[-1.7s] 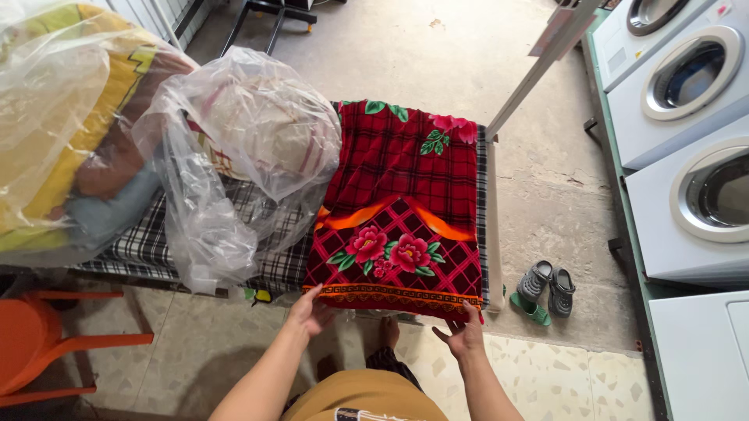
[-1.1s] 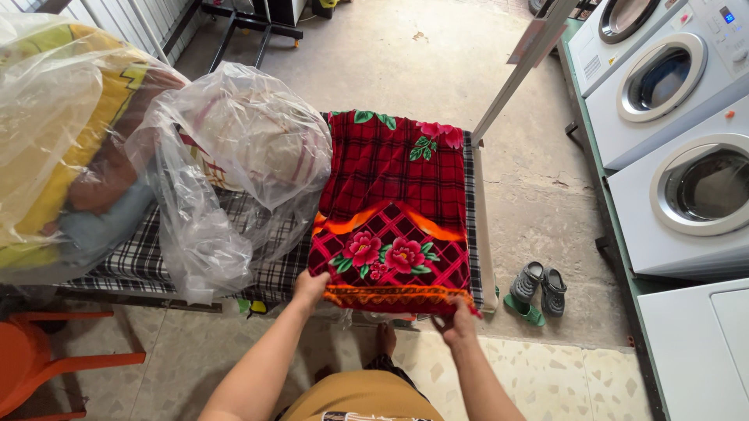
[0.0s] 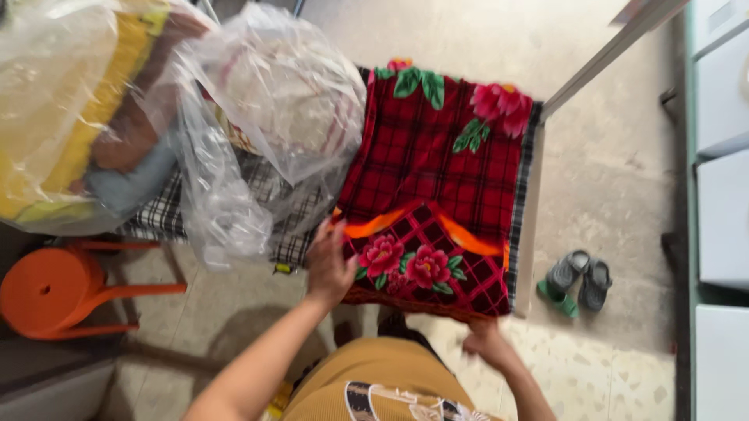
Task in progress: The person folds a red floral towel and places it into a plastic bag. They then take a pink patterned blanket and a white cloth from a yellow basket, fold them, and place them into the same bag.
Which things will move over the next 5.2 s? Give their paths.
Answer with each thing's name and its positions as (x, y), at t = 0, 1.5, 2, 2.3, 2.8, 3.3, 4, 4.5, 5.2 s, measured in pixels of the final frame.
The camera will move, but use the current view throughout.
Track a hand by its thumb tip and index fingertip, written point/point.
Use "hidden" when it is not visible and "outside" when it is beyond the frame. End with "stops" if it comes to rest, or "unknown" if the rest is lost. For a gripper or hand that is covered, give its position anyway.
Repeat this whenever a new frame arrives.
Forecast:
red floral towel: (435, 193) (417, 183) (411, 186) (415, 193) (409, 181) (412, 186) (414, 193) (415, 188) (410, 197)
left hand: (351, 258)/(338, 227) (382, 234)/(368, 196) (380, 238)/(366, 199) (379, 245)/(368, 208) (376, 243)/(363, 206) (375, 245)/(363, 207) (374, 246)/(363, 206) (373, 245)/(362, 207) (373, 232)/(365, 193)
right hand: (456, 321)/(456, 326) (448, 235)/(468, 207) (396, 239)/(421, 203) (431, 230)/(441, 201) (460, 227)/(474, 204) (422, 221)/(441, 214) (462, 206)/(464, 195) (520, 211)/(559, 213) (482, 89)/(506, 94)

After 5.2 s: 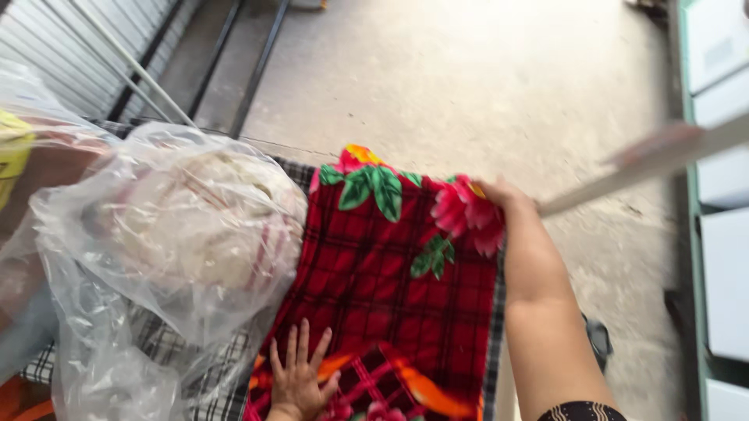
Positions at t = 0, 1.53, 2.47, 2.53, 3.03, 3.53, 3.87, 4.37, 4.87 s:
red floral towel: (389, 298) (377, 319) (403, 342) (399, 335) (372, 320) (381, 321) (376, 356) (394, 291) (382, 342)
left hand: (337, 373)/(326, 330) (336, 372)/(324, 329) (317, 257)/(318, 258) (287, 291)/(291, 288) (290, 301)/(272, 286) (299, 292)/(289, 280) (287, 316)/(276, 306) unknown
right hand: (469, 178)/(496, 178) (483, 324)/(490, 292) (472, 405)/(478, 395) (464, 403)/(470, 394) (426, 211)/(429, 199) (455, 203)/(470, 179) (513, 375)/(528, 356) (637, 190)/(636, 179) (591, 281)/(597, 285)

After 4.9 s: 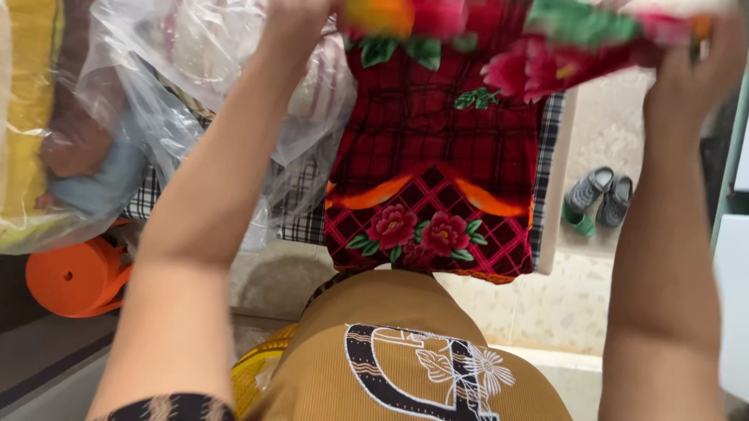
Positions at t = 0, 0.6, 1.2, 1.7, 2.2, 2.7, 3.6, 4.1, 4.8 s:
red floral towel: (439, 134) (427, 185) (415, 171) (444, 153) (498, 83) (454, 138) (451, 167) (441, 161) (438, 162)
left hand: (328, 21)/(327, 34) (315, 237)/(315, 241) (312, 203)/(321, 210) (337, 131)/(351, 132) (345, 69)/(362, 63) (352, 175)/(335, 162) (362, 130)/(357, 125) (367, 53)/(359, 70) (367, 53)/(358, 59)
right hand: (664, 48)/(669, 55) (485, 283)/(489, 275) (487, 247)/(482, 244) (580, 158)/(553, 147) (651, 174)/(652, 142) (523, 223)/(546, 220) (544, 164)/(548, 163) (552, 70)/(558, 78) (556, 94)/(557, 103)

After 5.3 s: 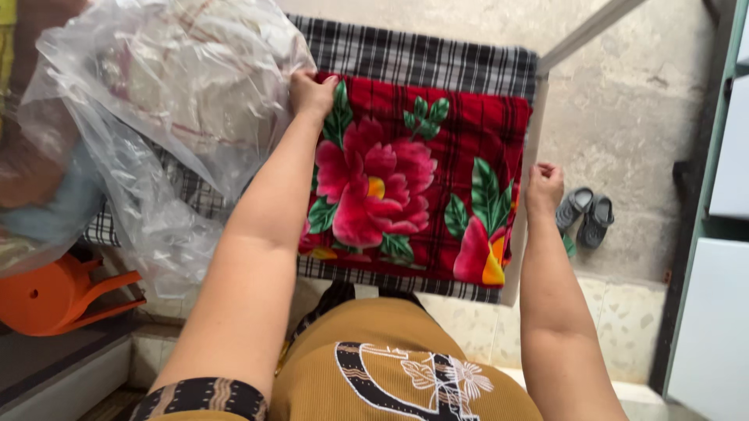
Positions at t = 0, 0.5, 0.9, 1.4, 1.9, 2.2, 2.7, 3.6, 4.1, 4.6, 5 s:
red floral towel: (415, 181) (407, 172) (419, 176) (413, 178) (404, 186) (403, 183) (408, 175) (403, 179) (394, 212) (397, 188) (403, 161)
left hand: (336, 79)/(316, 73) (327, 253)/(329, 210) (316, 248)/(322, 235) (318, 253)/(340, 230) (319, 234)/(327, 217) (320, 219)/(322, 201) (312, 223)/(325, 207) (320, 227)/(341, 212) (305, 256)/(330, 239) (317, 233)/(326, 215) (316, 134)/(317, 116)
right hand: (528, 163)/(536, 166) (511, 224)/(517, 225) (494, 253)/(511, 249) (465, 271)/(462, 233) (451, 278)/(450, 228) (436, 270)/(445, 226) (465, 251)/(452, 225) (468, 249)/(456, 228) (475, 276)/(463, 257) (480, 246)/(468, 230) (489, 165)/(491, 140)

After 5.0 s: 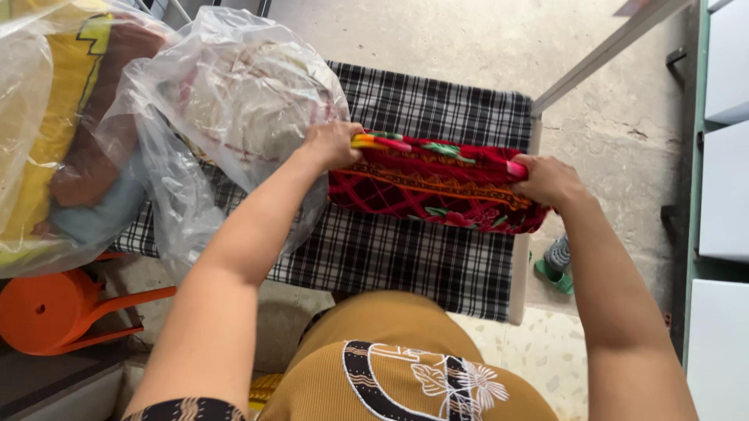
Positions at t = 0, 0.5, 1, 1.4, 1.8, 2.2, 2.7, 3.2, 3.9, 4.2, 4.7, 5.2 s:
red floral towel: (435, 184) (432, 172) (438, 165) (434, 166) (447, 173) (435, 172) (441, 174) (416, 230) (411, 228) (415, 221) (409, 222) (414, 215)
left hand: (359, 155)/(360, 140) (389, 178)/(391, 154) (406, 170)/(402, 142) (404, 167)/(402, 142) (399, 170)/(394, 143) (355, 191)/(348, 193) (344, 180)/(341, 173) (329, 223)/(321, 224) (329, 171)/(336, 161) (339, 161)/(335, 138) (340, 207)/(306, 195) (321, 243)/(343, 220)
right hand: (514, 190)/(515, 169) (468, 176)/(465, 154) (486, 164)/(494, 142) (507, 186)/(517, 184) (523, 194)/(554, 182) (500, 216)/(503, 214) (518, 210)/(508, 188) (476, 285)/(472, 303) (499, 218)/(502, 212) (490, 211)/(500, 206) (456, 229)/(475, 184) (462, 299)/(457, 242)

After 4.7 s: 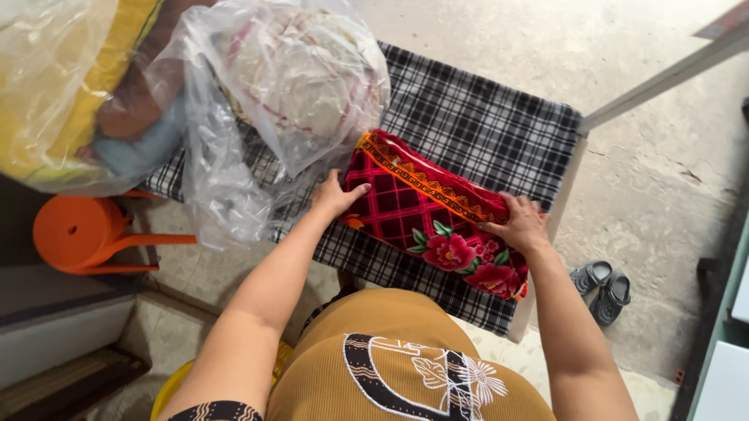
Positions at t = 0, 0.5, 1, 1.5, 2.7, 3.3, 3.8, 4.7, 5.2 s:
red floral towel: (433, 214) (440, 207) (453, 193) (442, 215) (322, 210) (306, 175) (306, 174) (255, 128) (239, 150)
clear plastic bag with cream laundry: (281, 111) (281, 111) (281, 111) (281, 111) (281, 111) (281, 111) (288, 84) (267, 83) (279, 131)
left hand: (368, 187)/(336, 168) (343, 218)/(369, 199) (363, 178)/(368, 158) (364, 169)/(370, 178) (234, 185)/(245, 172) (220, 121)/(232, 120) (209, 145)/(217, 146) (327, 223)/(319, 187) (364, 249)/(360, 223)
right hand: (479, 229)/(507, 188) (471, 299)/(478, 242) (535, 223)/(549, 199) (538, 222)/(534, 218) (410, 239)/(413, 235) (366, 222)/(366, 215) (372, 220)/(366, 215) (291, 126)/(282, 120) (256, 157)/(255, 152)

